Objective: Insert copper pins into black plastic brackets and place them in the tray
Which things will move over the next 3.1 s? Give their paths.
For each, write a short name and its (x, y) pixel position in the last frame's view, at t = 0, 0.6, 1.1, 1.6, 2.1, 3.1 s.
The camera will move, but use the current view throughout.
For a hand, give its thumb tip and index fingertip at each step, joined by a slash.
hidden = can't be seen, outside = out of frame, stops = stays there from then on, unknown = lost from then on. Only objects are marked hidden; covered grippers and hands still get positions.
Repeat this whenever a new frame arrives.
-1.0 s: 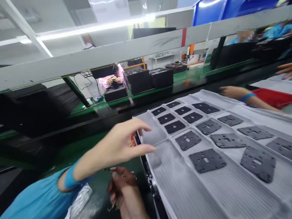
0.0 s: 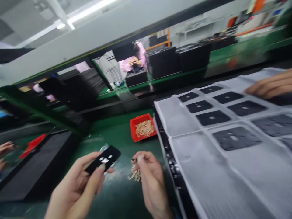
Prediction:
black plastic bracket: (103, 160) (127, 177) (129, 181) (129, 184) (132, 178) (133, 178)
small copper pins: (135, 160) (128, 168) (131, 170) (133, 168) stops
left hand: (108, 174)/(104, 157) (119, 179)/(123, 171) (122, 179)/(126, 166) (123, 179)/(126, 165) (119, 174)/(126, 172) (117, 166)/(127, 169)
right hand: (140, 157)/(137, 159) (124, 170)/(125, 175) (126, 171)/(126, 175) (127, 170)/(127, 175) (129, 168)/(127, 173) (130, 169)/(128, 170)

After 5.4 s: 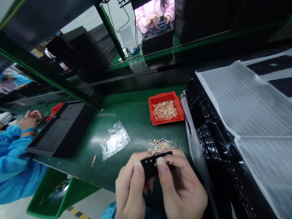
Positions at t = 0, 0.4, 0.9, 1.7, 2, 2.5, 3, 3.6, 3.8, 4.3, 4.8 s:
black plastic bracket: (154, 164) (151, 165) (151, 165) (154, 169) (152, 170) (151, 169) (146, 169) (140, 169) (139, 171) (133, 175) (128, 188)
small copper pins: hidden hidden hidden (167, 164) hidden hidden hidden (159, 160) (158, 160) (149, 166) hidden
left hand: (136, 160)/(152, 158) (141, 160)/(152, 162) (143, 160)/(152, 167) (138, 161)/(150, 165) (144, 162)/(152, 163) (141, 158)/(143, 168) (134, 160)/(144, 169) (139, 157)/(137, 165) (135, 162)/(135, 168) (134, 157)/(130, 176) (115, 172)/(130, 177)
right hand: (160, 162)/(159, 162) (156, 163)/(155, 164) (156, 162)/(154, 165) (158, 164)/(157, 167) (157, 166)/(157, 168) (157, 169)/(157, 162) (160, 171)/(164, 159) (155, 173)/(157, 156) (154, 174)/(155, 157) (149, 178)/(148, 164) (148, 182)/(140, 177)

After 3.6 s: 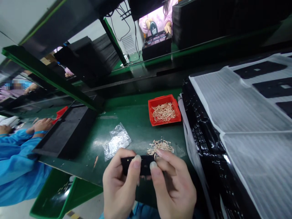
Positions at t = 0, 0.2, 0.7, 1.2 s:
black plastic bracket: (139, 165) (138, 166) (132, 169) (128, 180)
small copper pins: (156, 156) (155, 157) (147, 162) hidden
left hand: (138, 153)/(137, 162) (134, 158)/(135, 164) (134, 154)/(130, 171) (117, 166)/(130, 171)
right hand: (152, 169)/(154, 153) (152, 170)/(152, 153) (147, 173)/(146, 159) (146, 176)/(138, 170)

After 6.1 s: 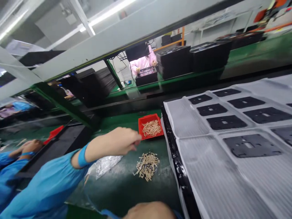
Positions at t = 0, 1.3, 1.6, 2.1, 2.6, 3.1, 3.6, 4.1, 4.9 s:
small copper pins: hidden hidden hidden hidden hidden (139, 157) (134, 168) (130, 163) (129, 164)
left hand: (135, 146)/(137, 146) (137, 174)/(135, 168) (138, 169)/(136, 164) (145, 159)/(143, 154) (148, 160)/(146, 161) (139, 153)/(139, 159) (118, 146)/(120, 153) (126, 147)/(128, 155) (124, 149)/(127, 159)

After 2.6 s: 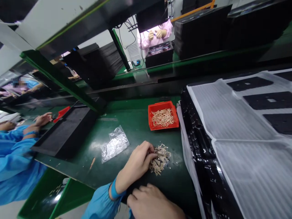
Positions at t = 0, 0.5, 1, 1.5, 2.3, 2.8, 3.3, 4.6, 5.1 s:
small copper pins: hidden (148, 150) (143, 164) (138, 159) (137, 159) (147, 160) (123, 160) hidden hidden
left hand: (156, 153)/(154, 153) (148, 146)/(148, 152) (124, 138)/(126, 146) (135, 139)/(136, 149) (131, 142)/(134, 153) (141, 156)/(148, 157) (63, 149)/(76, 152) (260, 203)/(261, 169) unknown
right hand: outside/(129, 206) (128, 211)/(130, 204) (141, 165)/(139, 156) (142, 167)/(136, 166) (142, 168)/(132, 168) (145, 169)/(138, 172) (127, 173)/(119, 179) unknown

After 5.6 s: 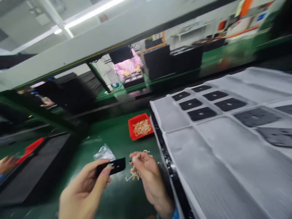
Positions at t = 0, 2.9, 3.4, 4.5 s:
black plastic bracket: (111, 167) (118, 164) (119, 166) (119, 171)
left hand: (112, 169)/(108, 164) (114, 165)/(117, 172) (114, 167)/(121, 175) (111, 171)/(112, 167)
right hand: (133, 158)/(132, 157) (129, 165)/(124, 170) (132, 163)/(129, 173) (131, 165)/(127, 176)

